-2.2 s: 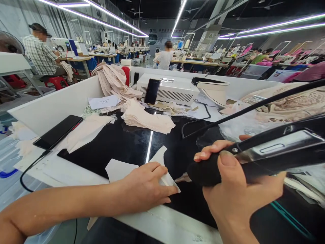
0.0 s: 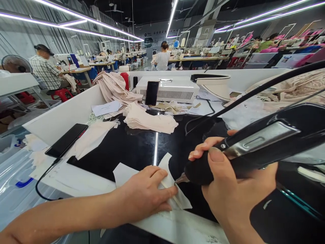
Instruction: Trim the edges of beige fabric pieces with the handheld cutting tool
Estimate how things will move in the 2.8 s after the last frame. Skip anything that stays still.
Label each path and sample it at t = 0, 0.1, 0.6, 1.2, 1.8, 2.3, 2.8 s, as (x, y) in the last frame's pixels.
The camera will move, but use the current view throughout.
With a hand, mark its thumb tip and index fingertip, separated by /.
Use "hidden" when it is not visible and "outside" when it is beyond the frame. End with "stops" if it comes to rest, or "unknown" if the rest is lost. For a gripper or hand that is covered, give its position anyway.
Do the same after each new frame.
black handheld cutting tool: (252, 148) (249, 146) (243, 144) (250, 149) (251, 150) (235, 141) (230, 132)
single pale beige fabric piece: (155, 184) (155, 183) (156, 188) (156, 191) (158, 192) (160, 193) (161, 194)
left hand: (173, 208)/(171, 188) (174, 208)/(171, 188) (177, 219)/(172, 190) (165, 181)/(167, 179) (163, 189)/(168, 184) stops
right hand: (202, 140)/(225, 136) (201, 139)/(222, 137) (196, 137)/(216, 135) (201, 143)/(225, 137) (198, 139)/(230, 134) (193, 132)/(222, 129) (189, 127)/(220, 125)

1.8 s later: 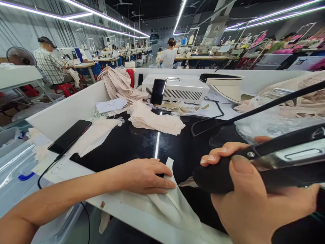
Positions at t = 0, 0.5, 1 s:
black handheld cutting tool: (279, 161) (260, 150) (252, 140)
right hand: (213, 144)/(251, 141) (207, 137)/(242, 135) (203, 131)/(238, 130)

